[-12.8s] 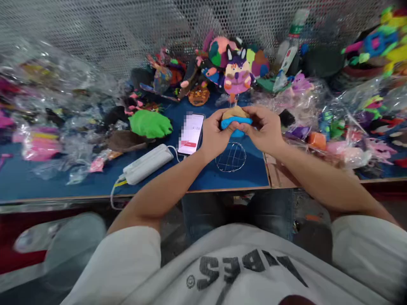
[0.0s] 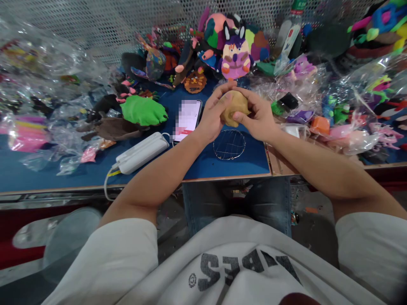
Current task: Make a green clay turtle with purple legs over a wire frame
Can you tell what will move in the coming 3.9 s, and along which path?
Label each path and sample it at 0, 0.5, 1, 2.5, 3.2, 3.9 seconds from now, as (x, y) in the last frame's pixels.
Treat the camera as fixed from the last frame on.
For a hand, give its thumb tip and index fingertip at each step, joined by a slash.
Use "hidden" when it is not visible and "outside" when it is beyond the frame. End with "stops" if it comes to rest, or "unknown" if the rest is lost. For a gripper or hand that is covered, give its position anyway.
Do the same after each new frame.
tan and blue clay lump: (235, 108) (235, 108) (237, 96) (236, 106) (239, 104) (236, 108)
left hand: (231, 92)/(235, 86) (248, 124)/(245, 98) (233, 91)/(234, 84) (232, 92)/(223, 110) (238, 107)/(239, 102) (232, 92)/(224, 108)
right hand: (235, 117)/(231, 89) (239, 116)/(231, 93) (240, 105)/(237, 78) (233, 116)/(230, 97) (247, 92)/(245, 100) (233, 121)/(236, 107)

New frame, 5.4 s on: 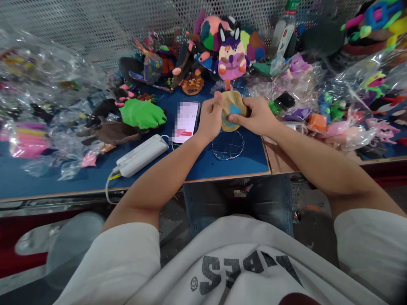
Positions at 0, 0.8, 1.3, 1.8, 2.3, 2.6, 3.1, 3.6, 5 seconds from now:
tan and blue clay lump: (232, 110) (231, 105) (235, 105) (234, 106) (232, 103) (232, 103) (231, 110) (236, 91) (212, 93)
left hand: (222, 97)/(222, 114) (222, 97)/(222, 117) (251, 116)/(233, 89) (220, 92)/(222, 111) (225, 106)/(243, 110) (240, 104)/(231, 83) (197, 79)/(215, 94) (231, 96)/(237, 98) (209, 85)/(233, 89)
right hand: (227, 121)/(247, 115) (228, 124)/(239, 113) (252, 94)/(246, 114) (230, 117)/(239, 90) (230, 123)/(227, 91) (236, 109)/(231, 99) (251, 115)/(248, 117) (237, 105)/(233, 99) (218, 130)/(211, 92)

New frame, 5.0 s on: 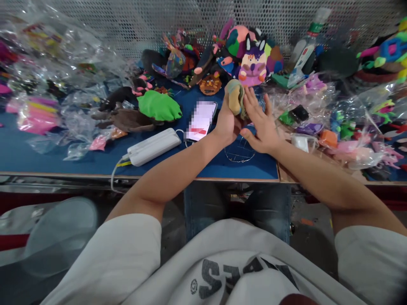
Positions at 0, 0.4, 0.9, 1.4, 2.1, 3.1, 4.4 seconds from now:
tan and blue clay lump: (235, 97) (254, 114) (244, 116) (260, 104) (245, 115) (250, 100) (246, 104)
left hand: (233, 90)/(253, 97) (258, 102)/(252, 116) (229, 85)/(235, 114) (236, 89)/(257, 87) unknown
right hand: (237, 133)/(235, 97) (245, 136)/(259, 99) (240, 120)/(241, 109) (289, 104)/(265, 103) (238, 127)/(246, 93) (241, 90)/(244, 98) (255, 97)/(249, 76)

